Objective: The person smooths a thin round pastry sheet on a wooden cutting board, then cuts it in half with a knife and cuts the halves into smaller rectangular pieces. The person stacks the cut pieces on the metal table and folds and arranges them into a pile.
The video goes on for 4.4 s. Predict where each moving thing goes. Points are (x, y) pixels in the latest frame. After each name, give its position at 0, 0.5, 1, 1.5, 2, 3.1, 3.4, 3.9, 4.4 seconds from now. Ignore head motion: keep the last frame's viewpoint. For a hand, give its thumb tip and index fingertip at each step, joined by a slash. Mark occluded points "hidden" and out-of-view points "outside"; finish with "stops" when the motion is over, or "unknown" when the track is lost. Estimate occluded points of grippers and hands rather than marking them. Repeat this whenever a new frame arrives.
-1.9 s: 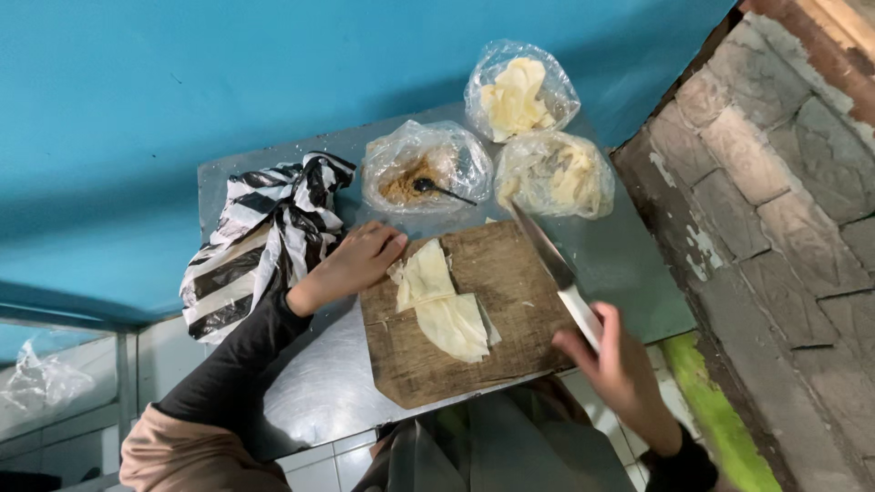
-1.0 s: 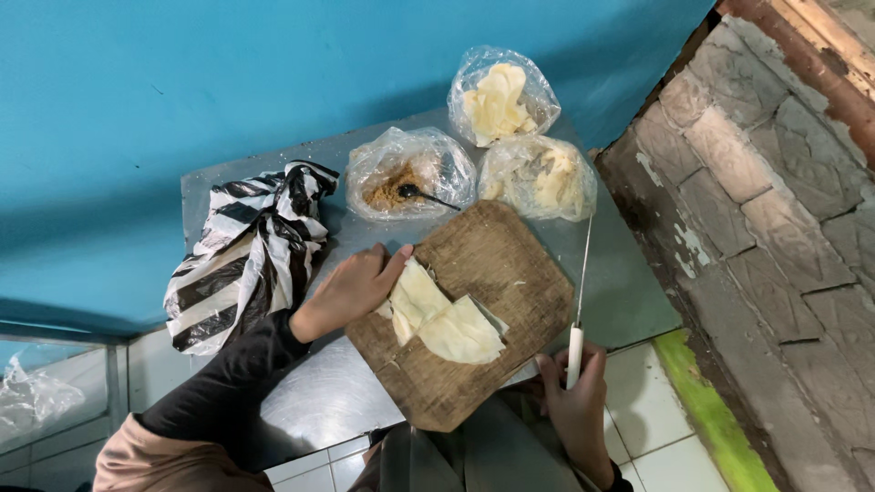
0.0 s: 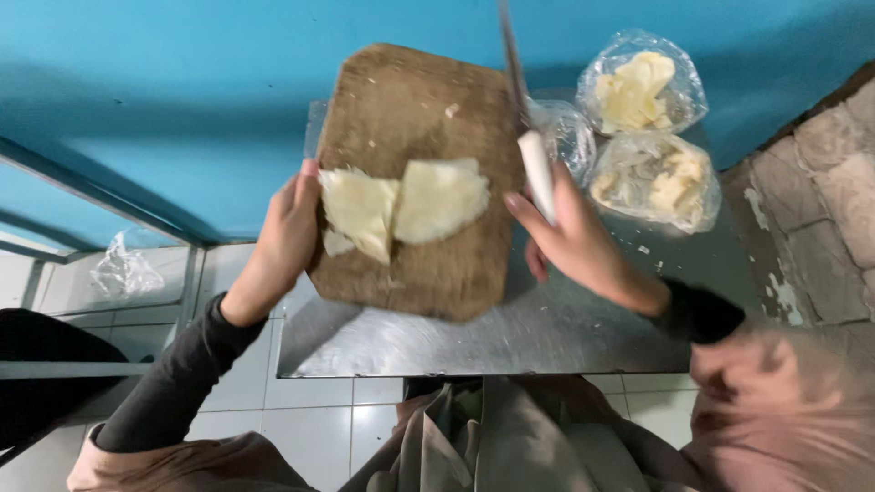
wooden cutting board: (417, 182) (368, 175) (371, 180) (360, 180) stops
white-handled knife: (524, 116) (423, 114) (366, 121) (354, 131) stops
small stack of pastry pieces: (443, 200) (379, 174) (379, 182) (362, 178) (357, 182) (549, 210) (590, 264) (573, 284) (568, 266)
left hand: (309, 167)/(338, 196) (283, 162)/(312, 183) (291, 176)/(294, 196) (275, 170)/(282, 192) (276, 173)/(287, 197) (552, 282)/(559, 246) (579, 282)/(592, 260) (552, 272)/(572, 280) (548, 250)/(582, 263)
right hand: (517, 206)/(531, 195) (429, 168)/(446, 164) (400, 135)/(413, 116) (371, 167)/(359, 132) (369, 186)/(364, 178) (574, 199)/(563, 196) (626, 269)/(609, 262) (608, 311)/(596, 306) (564, 307)/(566, 285)

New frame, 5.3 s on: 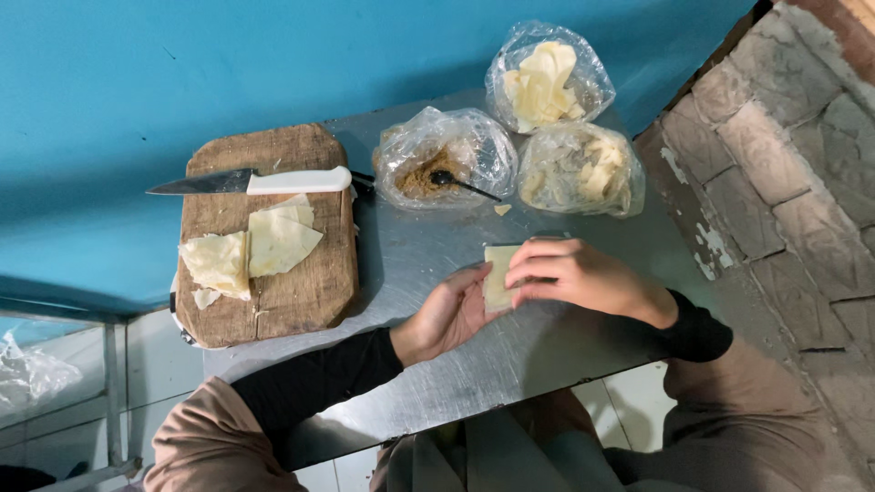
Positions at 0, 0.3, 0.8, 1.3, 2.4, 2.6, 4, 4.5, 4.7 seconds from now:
small stack of pastry pieces: (500, 276) (500, 278) (526, 293) (554, 364) (511, 290) (510, 289) (544, 356) stops
thin pastry piece: hidden hidden (517, 249) (461, 240) (473, 244) (473, 244) hidden hidden hidden
left hand: (484, 266)/(516, 267) (483, 264)/(518, 265) (514, 308)/(531, 283) (531, 380)/(559, 369) (480, 264)/(526, 273) (484, 268)/(527, 273) (528, 374)/(549, 373) (525, 369)/(548, 369) (520, 361)/(540, 358)
right hand: (521, 297)/(512, 286) (520, 297)/(514, 286) (514, 233)/(506, 230) (472, 266)/(464, 253) (543, 322)/(530, 301) (538, 315)/(523, 298) (495, 269)/(479, 257) (505, 282)/(481, 265) (491, 289)/(478, 272)

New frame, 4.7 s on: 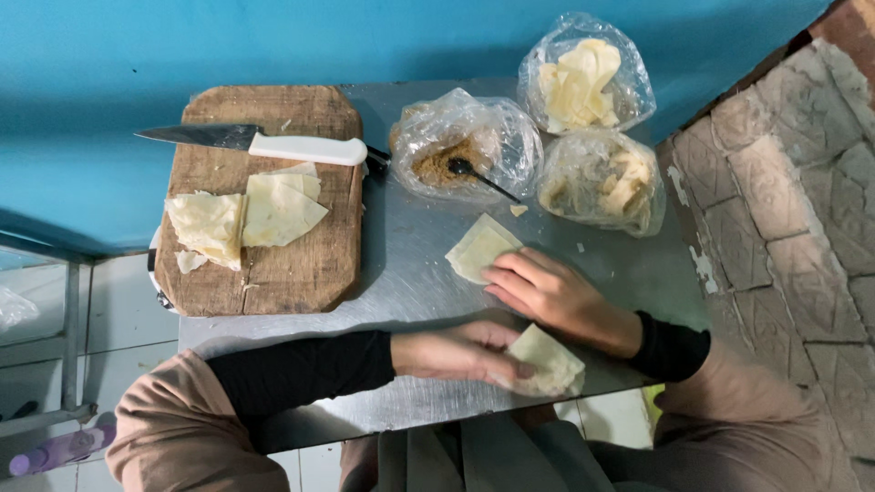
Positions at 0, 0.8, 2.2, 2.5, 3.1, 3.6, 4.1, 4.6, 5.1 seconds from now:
small stack of pastry pieces: (544, 362) (541, 362) (528, 339) (529, 344) (543, 382) (541, 374) (541, 380) (538, 366) (525, 364)
thin pastry piece: hidden hidden hidden hidden (541, 254) (483, 256) (488, 257) stops
left hand: (519, 372)/(537, 370) (516, 363)/(539, 369) (509, 294)/(551, 333) (523, 342)/(553, 338) (526, 387)/(541, 392) (525, 383)/(537, 392) (522, 383)/(539, 390) (513, 322)/(547, 356) (515, 303)/(555, 361)
right hand: (499, 293)/(488, 274) outside (545, 374)/(545, 356) (552, 357)/(549, 340) (552, 238)/(544, 235) (501, 291)/(487, 272) (504, 294)/(497, 272) (534, 288)/(525, 266) (545, 380)/(542, 354)

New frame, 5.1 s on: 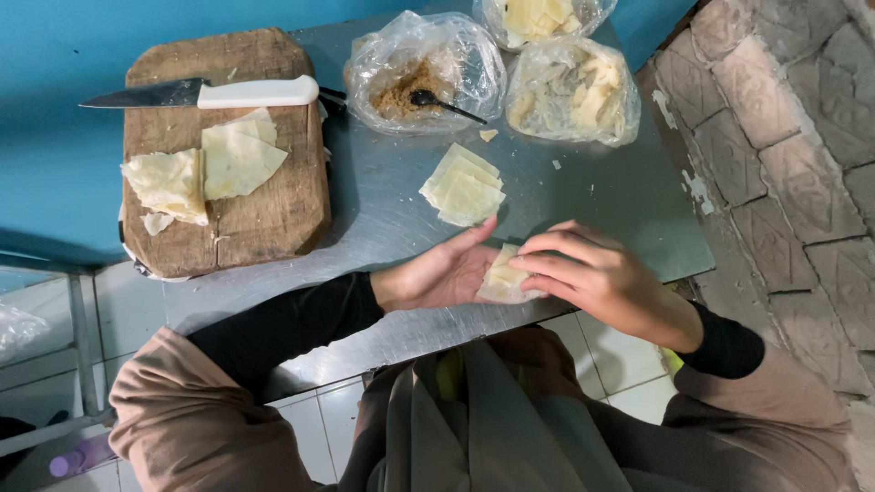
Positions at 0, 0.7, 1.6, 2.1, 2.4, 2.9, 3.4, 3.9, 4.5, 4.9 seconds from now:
small stack of pastry pieces: (506, 277) (509, 266) (528, 278) (521, 277) (521, 268) (525, 267) (475, 206) (473, 213) (478, 218) (474, 223)
torn pastry piece: hidden hidden (550, 203) outside outside hidden hidden hidden hidden hidden
left hand: (489, 218)/(538, 274) (510, 289)/(540, 273) (513, 301)/(545, 282) (504, 264)/(535, 265) (501, 252)/(534, 254) (511, 266)/(537, 242) (459, 199)/(452, 173) (457, 205)/(445, 166) (461, 209)/(458, 194) (501, 336)/(501, 324)
right hand: (527, 289)/(520, 263) (528, 269)/(519, 255) (563, 180)/(555, 174) outside (574, 85)/(558, 89) (541, 260)/(530, 245) (492, 202)/(491, 192) (488, 211)/(493, 188) (489, 213)/(493, 202) (403, 180)/(398, 166)

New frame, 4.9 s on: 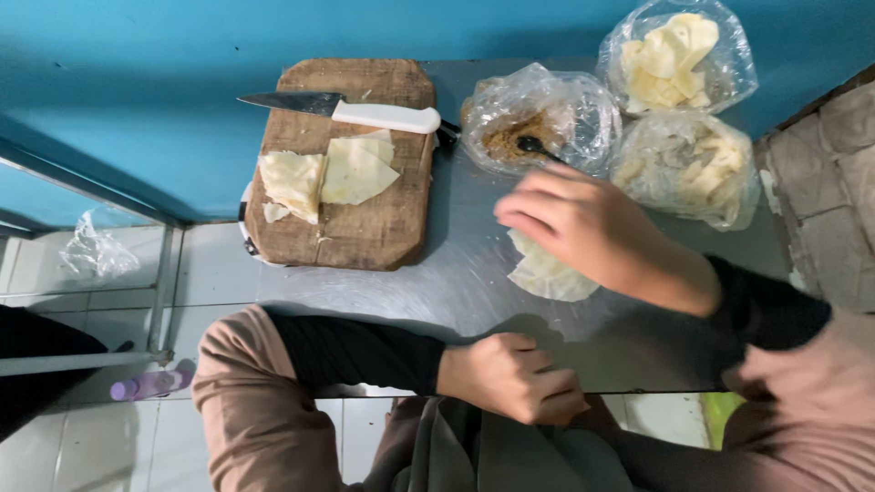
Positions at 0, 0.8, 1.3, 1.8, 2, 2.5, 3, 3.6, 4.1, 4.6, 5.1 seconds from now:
thin ragged pastry piece: (358, 169) (348, 169) (504, 171) (561, 232) (549, 275) (559, 344) (541, 331) (575, 285) (561, 276) (567, 274) (567, 264)
left hand: (566, 399)/(569, 388) (566, 395)/(558, 380) (543, 318)/(540, 280) (527, 271)/(561, 243) (523, 257)/(563, 232) (529, 234)/(548, 210) (535, 242)/(561, 227) (558, 283)/(556, 258) (557, 284)/(557, 236) (553, 285)/(568, 263) (570, 326)/(588, 290)
right hand: (508, 226)/(505, 212) (373, 175)/(385, 160) (515, 171)/(510, 138) (591, 237)/(590, 218) (561, 301)/(558, 268) (597, 327)/(587, 306) (572, 355)/(561, 337) (591, 280)/(580, 270) (577, 287)/(583, 256) (591, 279)/(596, 254) (613, 303)/(614, 287)

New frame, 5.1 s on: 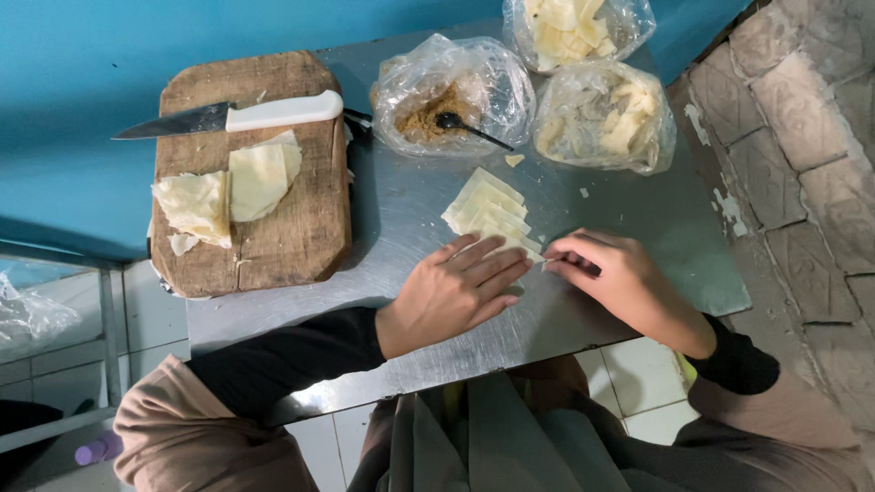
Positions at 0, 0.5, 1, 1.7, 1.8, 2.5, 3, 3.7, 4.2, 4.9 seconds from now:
thin pastry piece: hidden hidden (247, 179) (242, 184) (245, 183) (394, 160) (507, 252) (502, 260) stops
left hand: (514, 301)/(526, 261) (514, 306)/(523, 264) (508, 312)/(516, 279) (507, 312)/(508, 284) (507, 312)/(507, 286) (494, 316)/(493, 293) (492, 249)/(484, 231) (463, 279)/(474, 267) (460, 279)/(466, 261) (449, 280)/(470, 256)
right hand: (554, 269)/(552, 252) (585, 86)/(588, 78) (393, 80)/(390, 76) (245, 165)/(239, 160) (238, 152)/(233, 148) (395, 136)/(386, 127) (536, 229)/(525, 224) (539, 299)/(520, 282) (548, 273)/(549, 257) (542, 270)/(538, 256)

